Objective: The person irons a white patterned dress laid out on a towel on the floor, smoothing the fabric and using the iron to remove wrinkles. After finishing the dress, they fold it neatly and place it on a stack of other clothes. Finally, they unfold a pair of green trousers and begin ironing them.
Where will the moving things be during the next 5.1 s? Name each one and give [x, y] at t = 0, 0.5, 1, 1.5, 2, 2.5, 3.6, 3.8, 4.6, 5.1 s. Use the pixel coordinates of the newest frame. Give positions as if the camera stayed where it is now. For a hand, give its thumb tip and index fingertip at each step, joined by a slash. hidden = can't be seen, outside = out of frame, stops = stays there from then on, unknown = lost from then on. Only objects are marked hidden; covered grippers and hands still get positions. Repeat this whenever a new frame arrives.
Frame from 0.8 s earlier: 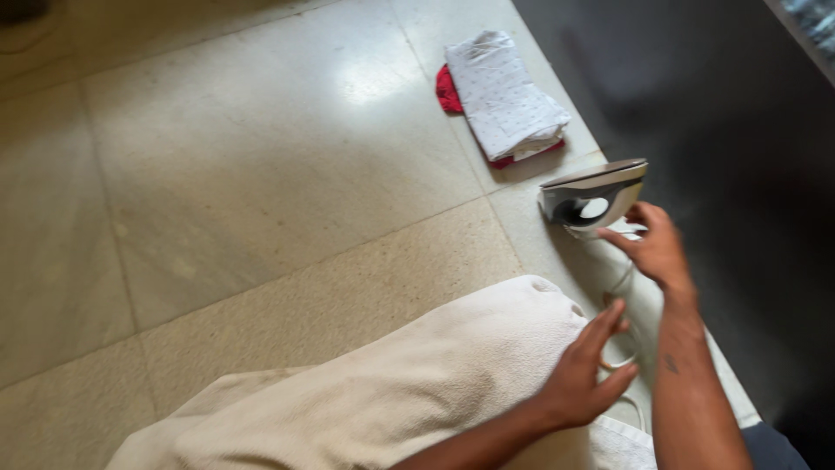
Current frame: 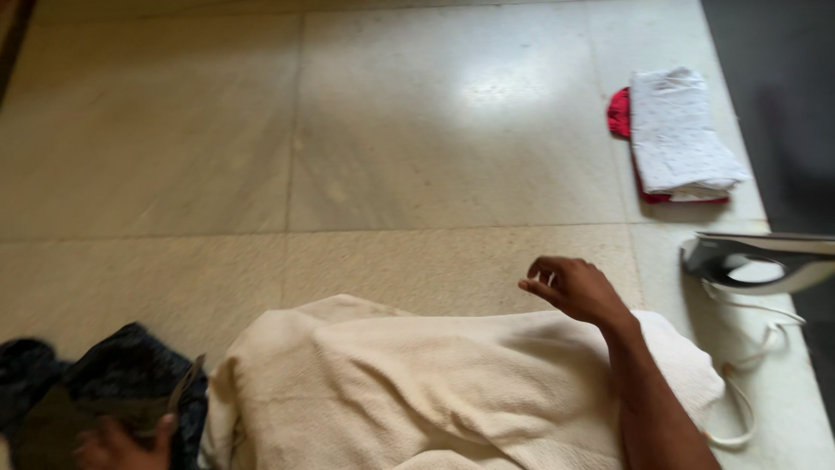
olive green trousers: [91, 420] [71, 454] outside [203, 168] [428, 222] [423, 232] [418, 245] [420, 245] [424, 239] [415, 230]
left hand: [166, 402]/[109, 414] [163, 446]/[101, 439] [219, 392]/[174, 381] [399, 300]/[390, 266] [464, 279]/[452, 254] [416, 222]/[414, 203] [403, 220]/[362, 205] [388, 206]/[367, 185] [207, 215]/[190, 195] [271, 230]/[212, 211]
right hand: [523, 288]/[535, 285] [515, 291]/[526, 285] [515, 296]/[524, 289] [506, 298]/[512, 284] [508, 297]/[512, 277] [485, 271]/[499, 250] [520, 242]/[520, 224] [516, 232]/[520, 229] [652, 226]/[685, 212] [540, 221]/[575, 185]

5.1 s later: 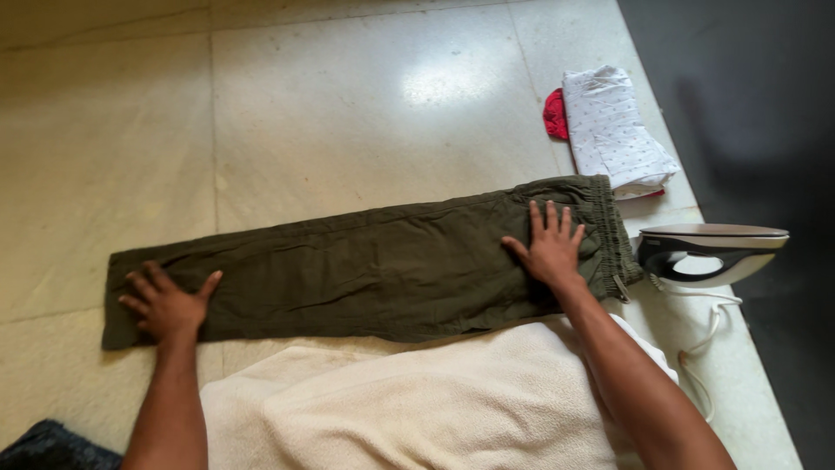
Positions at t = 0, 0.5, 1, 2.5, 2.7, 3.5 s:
grey and white clothes iron: [707, 253] [707, 253] [707, 253] [707, 253] [707, 253] [622, 254]
left hand: [221, 275]/[149, 261] [194, 266]/[131, 263] [200, 266]/[132, 265] [216, 271]/[165, 259] [261, 286]/[218, 251] [207, 314]/[171, 295]
right hand: [506, 237]/[536, 198] [521, 227]/[552, 191] [531, 222]/[561, 184] [666, 235]/[715, 207] [784, 296]/outside [622, 249]/[631, 233]

